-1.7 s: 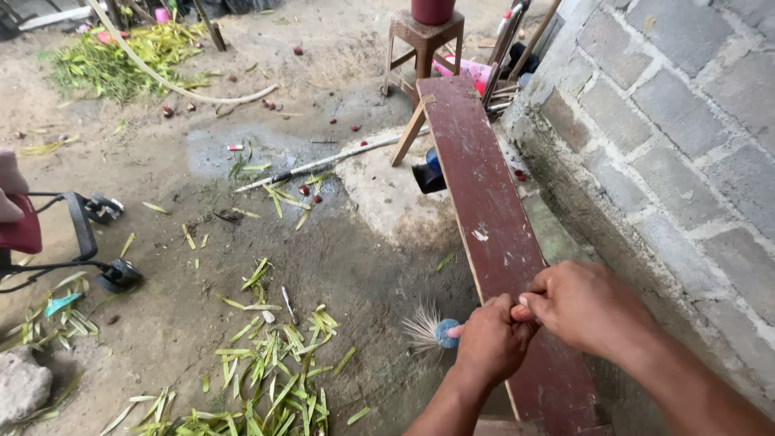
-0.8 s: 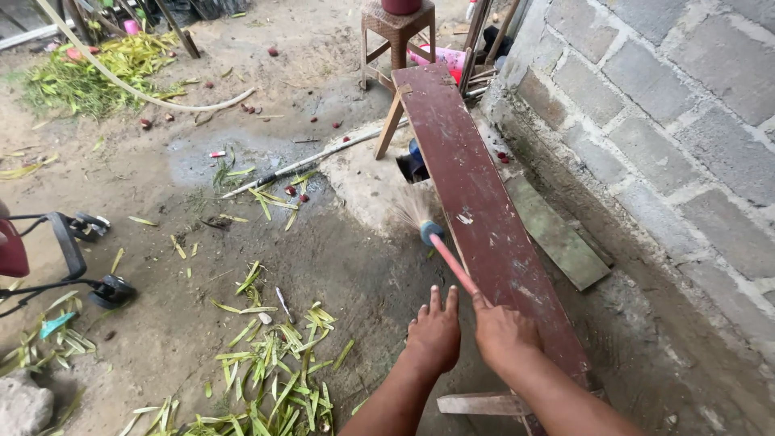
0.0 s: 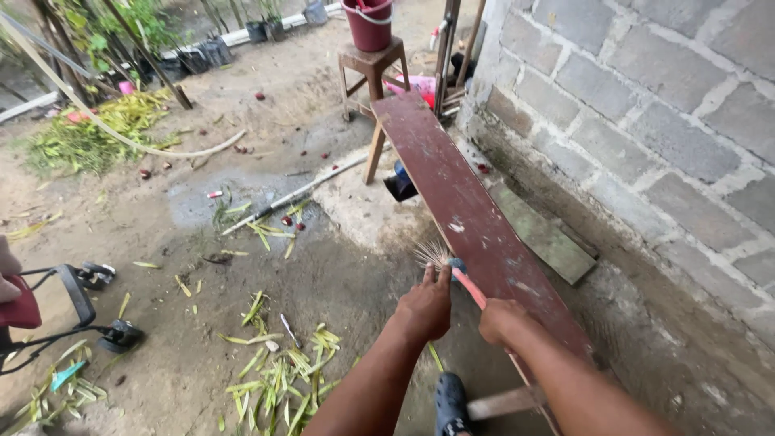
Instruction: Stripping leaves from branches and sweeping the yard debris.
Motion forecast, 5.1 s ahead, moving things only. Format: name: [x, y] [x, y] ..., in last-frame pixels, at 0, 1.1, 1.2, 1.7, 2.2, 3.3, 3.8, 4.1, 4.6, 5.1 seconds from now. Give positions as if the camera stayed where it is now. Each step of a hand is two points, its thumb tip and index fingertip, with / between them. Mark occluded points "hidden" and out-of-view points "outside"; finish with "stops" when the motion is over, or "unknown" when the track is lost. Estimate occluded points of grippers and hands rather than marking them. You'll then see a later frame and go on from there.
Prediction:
stick broom with pink handle and blue collar: [458, 270] [473, 261] [478, 257] [511, 318] [509, 272] [496, 316] [480, 325] [455, 328] [460, 321] [471, 297]
left hand: [433, 318]/[442, 265] [422, 348]/[428, 310] [416, 354]/[422, 315] [418, 352]/[422, 318] [430, 355]/[432, 326] [414, 367]/[421, 335] [381, 373]/[386, 339] [396, 369]/[399, 343] [385, 381]/[391, 346] [397, 376]/[403, 344]
right hand: [496, 324]/[494, 319] [534, 325]/[525, 300] [527, 316]/[522, 302] [609, 374]/[589, 365] [576, 357]/[561, 327] [594, 419]/[583, 377] [556, 395]/[533, 366] [576, 405]/[551, 366] [538, 392]/[522, 359] [548, 380]/[533, 348]

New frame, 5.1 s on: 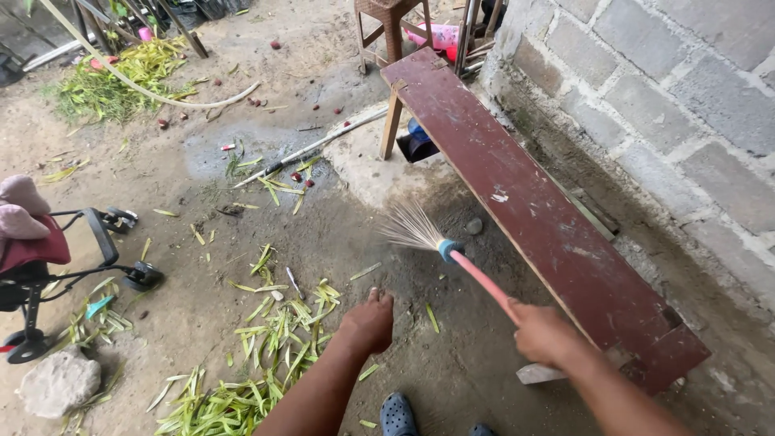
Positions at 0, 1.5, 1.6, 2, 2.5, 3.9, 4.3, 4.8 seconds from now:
stick broom with pink handle and blue collar: [453, 252] [461, 287] [443, 278] [392, 221] [410, 191] [352, 179] [325, 148] [392, 195]
left hand: [377, 327]/[385, 297] [348, 305]/[360, 284] [348, 304]/[361, 281] [344, 248]/[353, 228] [350, 193]/[365, 180] [235, 186]/[262, 180] [230, 185]/[254, 175] [224, 192]/[251, 183]
right hand: [524, 332]/[513, 302] [429, 334]/[431, 332] [412, 328]/[413, 326] [381, 269]/[386, 267] [401, 204]/[400, 201] [309, 231]/[337, 217] [291, 210]/[308, 204] [347, 263]/[373, 253]

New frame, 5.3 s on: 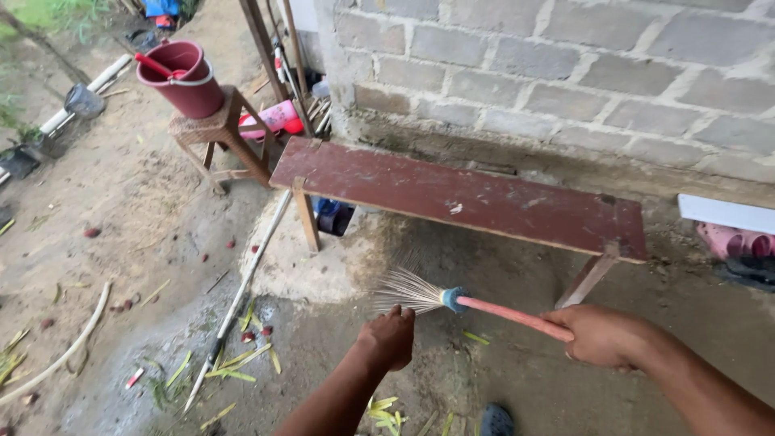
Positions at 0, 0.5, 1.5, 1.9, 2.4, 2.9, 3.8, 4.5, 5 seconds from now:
stick broom with pink handle and blue collar: [459, 300] [546, 275] [618, 392] [653, 397] [671, 360] [711, 370] outside [564, 391] [528, 418]
left hand: [396, 344]/[404, 316] [484, 351]/[479, 326] outside outside outside outside outside outside outside
right hand: [578, 352]/[544, 319] [630, 325]/[630, 320] outside/[677, 396] outside/[728, 388] [761, 393]/[719, 374] outside/[768, 366] outside [636, 381]/[602, 366] [590, 358]/[558, 363]

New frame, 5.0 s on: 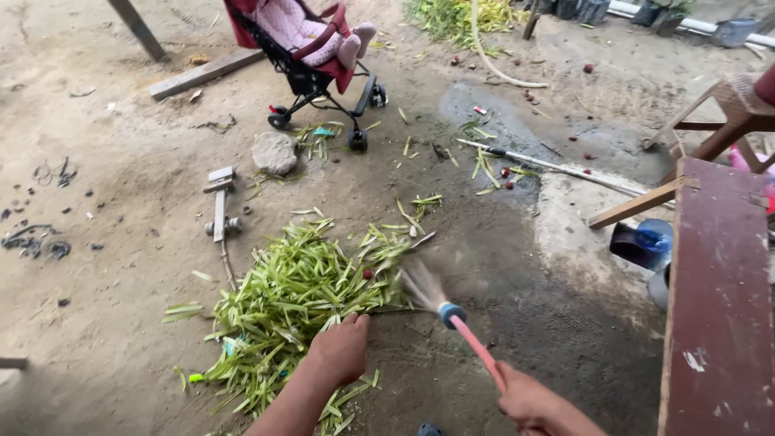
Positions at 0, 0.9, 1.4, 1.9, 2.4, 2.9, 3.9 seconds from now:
stick broom with pink handle and blue collar: [454, 317] [335, 176] [341, 152] [338, 149] [335, 147] [343, 114] outside
black and white toothbrush: [421, 241] [421, 241] [421, 241] [399, 263] [395, 186] [369, 49] outside
left hand: [352, 349]/[360, 326] [338, 172]/[338, 173] [344, 143]/[340, 143] unknown
right hand: [507, 394]/[498, 366] [401, 180]/[409, 182] [402, 232]/[401, 230] [412, 255]/[412, 258] [405, 196]/[409, 194] [377, 60]/[381, 63] outside

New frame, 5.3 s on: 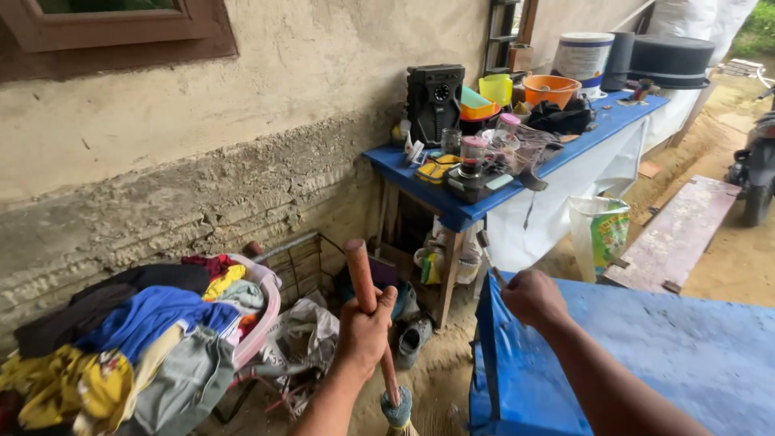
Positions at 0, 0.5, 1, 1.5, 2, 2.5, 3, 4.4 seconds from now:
stick broom with pink handle and blue collar: [395, 400] [418, 231] [432, 226] [423, 256] [427, 328] outside hidden hidden
black and white toothbrush: [496, 274] [481, 203] [470, 201] [462, 215] [462, 215] hidden hidden hidden
left hand: [393, 288]/[389, 312] [427, 198]/[424, 213] [434, 195]/[433, 208] [443, 209]/[438, 224] [500, 267]/[484, 282] outside unknown
right hand: [507, 290]/[508, 297] [495, 199]/[494, 199] [482, 194]/[481, 191] [483, 209]/[486, 201] [527, 266]/[538, 270] outside unknown

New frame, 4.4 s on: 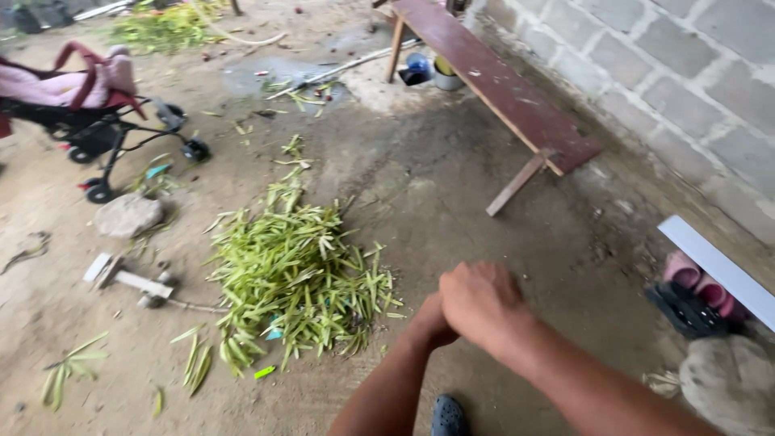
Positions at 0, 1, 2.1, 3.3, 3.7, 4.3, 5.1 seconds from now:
stick broom with pink handle and blue collar: hidden hidden [261, 252] [311, 165] [386, 68] [288, 170] [305, 190]
pile of green pods and leaves: [291, 272] [291, 272] [276, 205] [276, 167] [276, 124] [229, 175] [203, 186]
left hand: [471, 314]/[469, 306] [481, 222]/[459, 234] [336, 232]/[325, 239] [359, 165]/[354, 170] [394, 88]/[379, 102] [345, 169]/[339, 177] [354, 184]/[352, 189]
right hand: [453, 291]/[462, 297] [478, 195]/[503, 189] [339, 190]/[361, 202] [365, 116]/[380, 128] [383, 28]/[401, 40] [333, 126]/[349, 134] [334, 149]/[351, 157]

